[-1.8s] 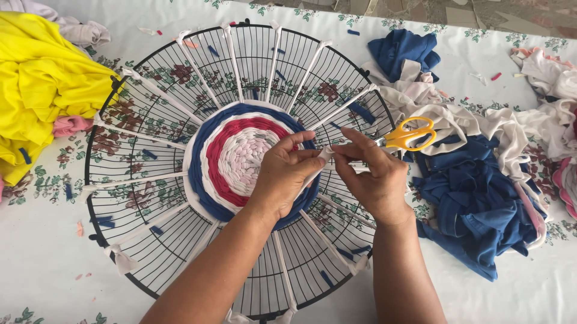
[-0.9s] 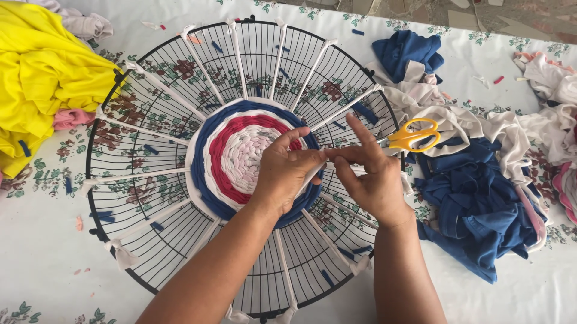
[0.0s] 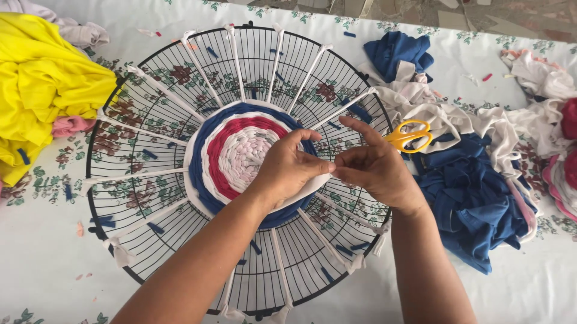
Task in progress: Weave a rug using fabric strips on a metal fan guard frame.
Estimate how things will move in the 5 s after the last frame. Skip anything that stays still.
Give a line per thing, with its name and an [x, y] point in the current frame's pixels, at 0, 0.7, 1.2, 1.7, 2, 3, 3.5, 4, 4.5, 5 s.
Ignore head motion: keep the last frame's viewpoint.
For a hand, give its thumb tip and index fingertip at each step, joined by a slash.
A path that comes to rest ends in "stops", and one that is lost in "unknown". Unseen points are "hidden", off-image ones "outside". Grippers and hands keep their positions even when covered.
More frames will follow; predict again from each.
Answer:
yellow-handled scissors: [397, 140] [397, 140] [393, 143] [395, 145] [404, 140] [376, 161] [378, 162] [379, 164] [380, 165] [416, 136]
white fabric strip: [308, 187] [327, 176] [324, 174] [311, 180] [300, 179] [293, 187] [295, 187] [295, 187] [295, 188] [291, 180]
left hand: [331, 167]/[318, 138] [340, 163]/[331, 129] [340, 158]/[341, 132] [338, 159]/[339, 137] [330, 156]/[336, 130] [336, 163]/[347, 124] [339, 165]/[350, 122] [341, 163]/[347, 128] [341, 164]/[345, 130] [328, 150]/[334, 117]
right hand: [337, 180]/[345, 119] [351, 175]/[352, 124] [394, 149]/[387, 132] [416, 149]/[410, 142] [431, 142]/[412, 141] [390, 201]/[367, 156] [387, 198]/[367, 163] [390, 201]/[372, 166] [391, 200]/[374, 171] [444, 149]/[421, 121]

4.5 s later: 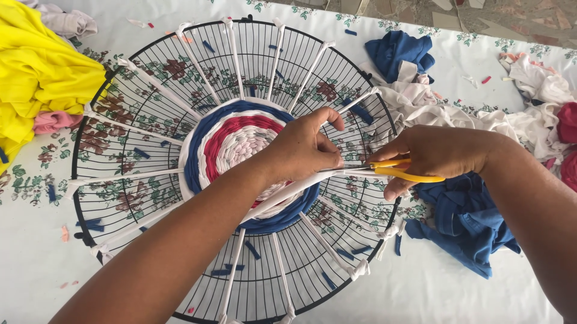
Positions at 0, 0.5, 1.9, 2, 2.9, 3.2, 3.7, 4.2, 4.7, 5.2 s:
yellow-handled scissors: [377, 167] [411, 136] [380, 138] [380, 138] [380, 138] [380, 138] [376, 138] [377, 144] stops
white fabric strip: [290, 190] [286, 183] [325, 173] [326, 173] [321, 164] [326, 174] [321, 163] stops
left hand: [338, 166]/[342, 131] [324, 151]/[331, 118] [339, 156]/[338, 150] [342, 155]/[341, 152] [340, 154]/[346, 171] [329, 163]/[329, 166] [328, 172]/[321, 140] [313, 166]/[312, 148] [319, 174]/[315, 144] [318, 174]/[317, 147]
right hand: [388, 202]/[370, 172] [438, 149]/[415, 122] [353, 152]/[347, 156] [352, 153]/[346, 155] [353, 152]/[349, 156] [338, 170]/[329, 168] [397, 148]/[384, 127] [399, 160]/[388, 129] [392, 161]/[390, 133] [401, 169]/[389, 133]

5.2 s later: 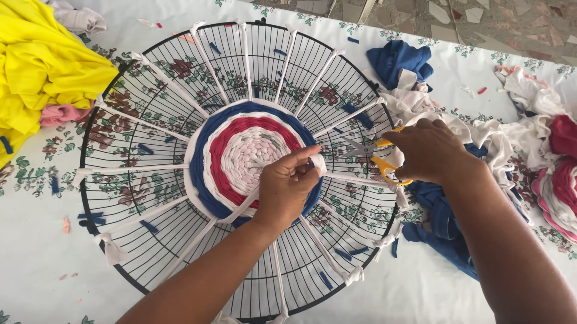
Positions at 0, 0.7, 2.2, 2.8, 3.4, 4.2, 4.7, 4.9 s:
yellow-handled scissors: [378, 151] [358, 199] [334, 192] [330, 190] [325, 192] stops
white fabric strip: [317, 164] [309, 153] [301, 149] [302, 147] [295, 146] stops
left hand: [319, 174]/[318, 148] [312, 161]/[309, 130] [309, 166]/[274, 111] [311, 170]/[285, 111] [306, 163]/[283, 130] [304, 164]/[288, 128] stops
right hand: [398, 173]/[386, 138] [365, 225]/[346, 211] [340, 214]/[323, 188] [320, 212]/[319, 207] [313, 210]/[319, 210] stops

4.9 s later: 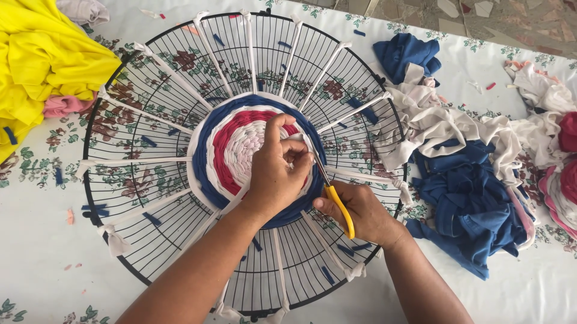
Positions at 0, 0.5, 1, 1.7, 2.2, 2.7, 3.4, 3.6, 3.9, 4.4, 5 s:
yellow-handled scissors: [328, 186] [396, 156] [397, 136] [424, 125] [368, 152] [341, 140] [374, 124] [380, 133] [376, 140] [369, 143] [367, 138]
white fabric strip: [301, 140] [315, 154] [322, 163] [331, 165] [329, 161] [312, 138] [313, 147] [313, 146] [312, 149] stops
white fabric strip: hidden hidden hidden [398, 154] [441, 149] [436, 148] [427, 151] [424, 150] [422, 150] [417, 151] [414, 150]
left hand: [308, 158]/[294, 123] [313, 158]/[312, 136] [314, 165]/[319, 157] [325, 172]/[324, 167] [333, 168]/[326, 167] [320, 140]/[318, 139] [324, 150]/[313, 144] [324, 150]/[312, 144] [326, 150]/[314, 147] [331, 151]/[317, 147] [331, 160]/[315, 149]
right hand: [317, 203]/[322, 209] [415, 171]/[410, 148] [420, 140]/[404, 128] [438, 145]/[428, 123] [389, 162]/[375, 142] [333, 177]/[328, 153] [341, 151]/[351, 136] [334, 152]/[352, 133] [331, 152]/[360, 133] [331, 159]/[347, 125] [330, 154]/[344, 129]

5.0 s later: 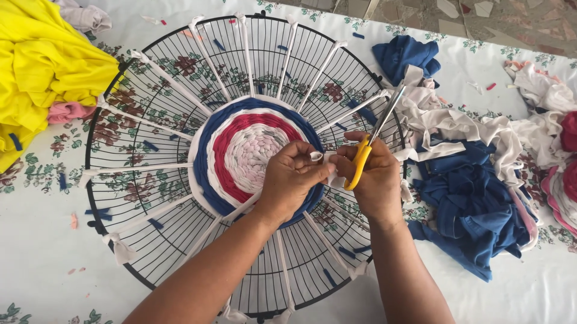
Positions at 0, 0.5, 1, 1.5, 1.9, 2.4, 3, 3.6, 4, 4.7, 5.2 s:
yellow-handled scissors: [369, 143] [375, 143] [372, 149] [363, 158] [367, 154] [364, 150] [360, 150] [370, 149] [379, 147] [368, 163] [375, 148]
white fabric strip: [417, 156] [416, 157] [415, 160] [412, 164] [412, 163] [412, 163] [411, 163] [415, 164] [412, 163] [403, 173] [409, 173]
left hand: [333, 166]/[317, 155] [340, 173]/[322, 164] [328, 165]/[313, 160] [321, 156]/[306, 153] [322, 159]/[304, 155] [327, 164]/[308, 155] [322, 168]/[310, 158] [322, 166]/[309, 158] [334, 165]/[314, 157] [322, 159]/[305, 152] [330, 175]/[317, 152]
right hand: [332, 159]/[346, 135] [341, 155]/[351, 139] [336, 162]/[350, 139] [331, 167]/[341, 134] [333, 166]/[341, 131] [332, 169]/[339, 141] [327, 179]/[335, 146] [335, 176]/[344, 154] [337, 164]/[353, 150] [327, 175]/[341, 162] [332, 167]/[347, 152]

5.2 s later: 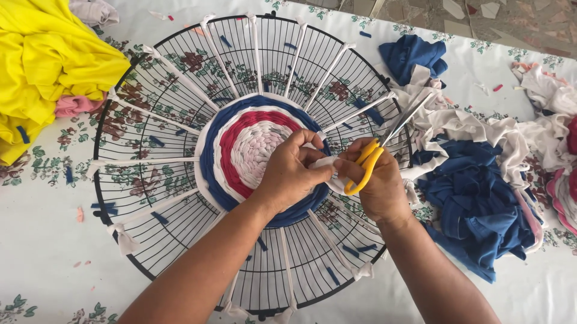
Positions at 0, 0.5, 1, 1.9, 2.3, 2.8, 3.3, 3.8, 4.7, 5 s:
yellow-handled scissors: [380, 146] [385, 145] [361, 176] [358, 175] [354, 177] [354, 177] [352, 177] [351, 177] [396, 152] [418, 144]
white fabric strip: [320, 163] [317, 139] [319, 139] [321, 139] [319, 138] [320, 139] [318, 139] [319, 139] [310, 142] [317, 139]
white fabric strip: [413, 172] [416, 168] [345, 183] [340, 183] [338, 183] [338, 184] [337, 186] [336, 184] [367, 185] [369, 186]
left hand: [333, 172]/[320, 148] [326, 159]/[308, 136] [326, 149]/[303, 129] [326, 151]/[302, 131] [327, 156]/[304, 134] [325, 154]/[303, 135] [324, 155]/[302, 135] [323, 154]/[300, 137] [308, 151]/[298, 124] [309, 151]/[316, 143]
right hand: [335, 163]/[351, 149] [343, 164]/[355, 145] [356, 209]/[344, 180] [350, 197]/[336, 177] [350, 202]/[337, 179] [343, 197]/[340, 187] [343, 202]/[340, 190] [341, 197]/[338, 187] [418, 183]/[412, 133] [446, 159]/[443, 139]

